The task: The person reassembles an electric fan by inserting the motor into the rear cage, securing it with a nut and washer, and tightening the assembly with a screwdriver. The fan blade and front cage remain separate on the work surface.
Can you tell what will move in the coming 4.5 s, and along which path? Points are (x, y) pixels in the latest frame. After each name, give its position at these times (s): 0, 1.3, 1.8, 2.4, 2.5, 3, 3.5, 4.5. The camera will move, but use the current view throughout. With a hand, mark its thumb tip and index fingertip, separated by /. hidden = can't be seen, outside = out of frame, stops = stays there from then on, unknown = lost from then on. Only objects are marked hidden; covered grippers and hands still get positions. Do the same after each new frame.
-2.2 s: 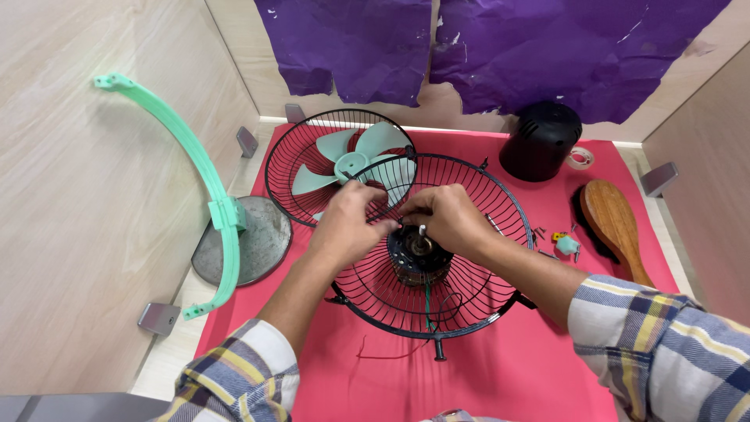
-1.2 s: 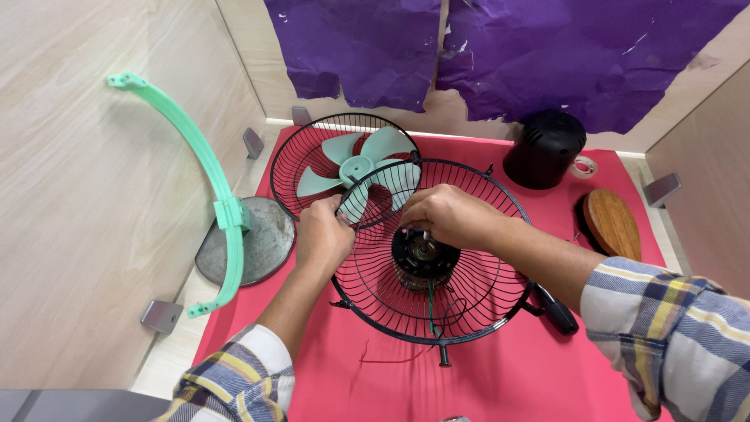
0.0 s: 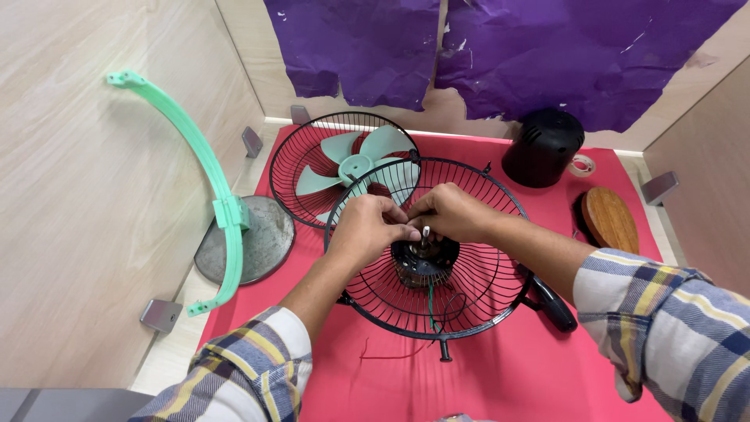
left hand: (415, 237)/(402, 224) (415, 233)/(396, 204) (405, 227)/(396, 214) (409, 243)/(408, 219) (411, 249)/(407, 229) (408, 237)/(407, 227) (408, 237)/(411, 228) (401, 232)/(405, 222)
right hand: (418, 226)/(408, 223) (415, 213)/(418, 208) (422, 229)/(408, 220) (424, 235)/(418, 227) (425, 237)/(419, 229) (408, 235)/(430, 225) stops

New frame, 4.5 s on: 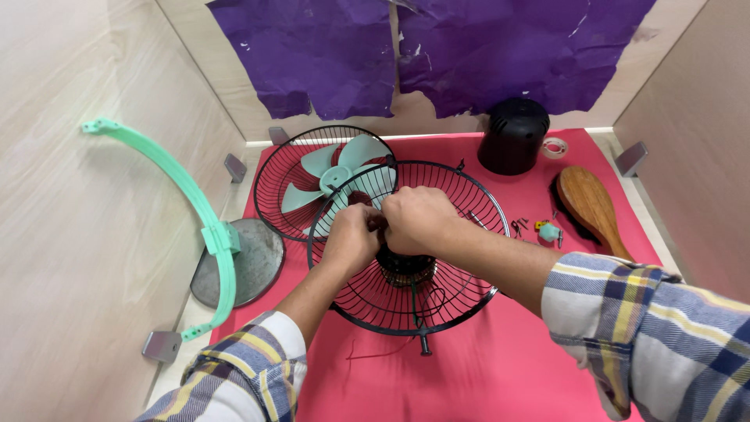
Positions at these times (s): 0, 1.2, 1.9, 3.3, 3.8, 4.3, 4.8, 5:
right hand: (399, 232)/(405, 222) (396, 233)/(412, 238) (400, 237)/(408, 233) (395, 234)/(407, 230) (395, 227)/(414, 229) (397, 237)/(409, 232) stops

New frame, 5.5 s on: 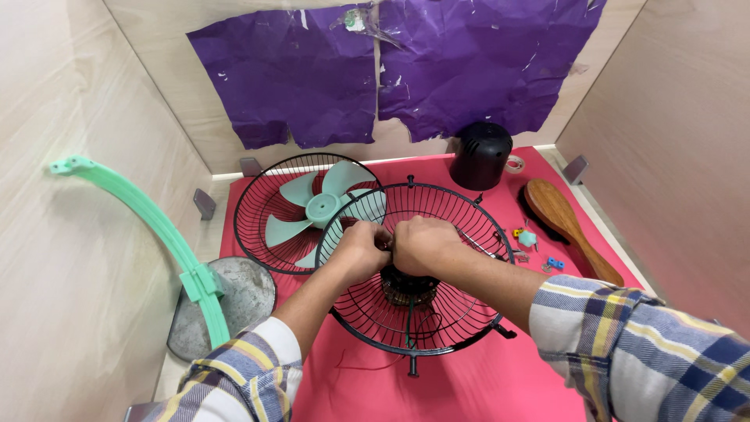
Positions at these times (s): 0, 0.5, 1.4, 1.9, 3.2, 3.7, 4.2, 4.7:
left hand: (387, 256)/(389, 245) (387, 239)/(388, 242) (385, 246)/(393, 241) (400, 252)/(396, 245) (416, 265)/(407, 254) stops
right hand: (399, 251)/(410, 247) (387, 236)/(410, 256) (392, 250)/(404, 249) (429, 225)/(422, 230) (494, 208)/(513, 189) (497, 240)/(506, 265) (498, 264)/(509, 280) (499, 270)/(509, 287)

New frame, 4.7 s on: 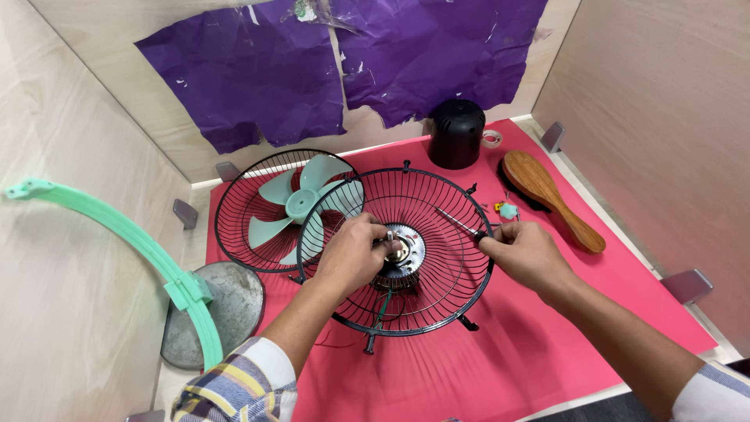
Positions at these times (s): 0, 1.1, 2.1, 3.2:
left hand: (397, 247)/(390, 239) (307, 220)/(297, 200) (384, 281)/(382, 254) (386, 280)/(384, 260)
right hand: (484, 244)/(495, 260) (474, 216)/(470, 219) (463, 200)/(460, 198) (456, 197)/(457, 196)

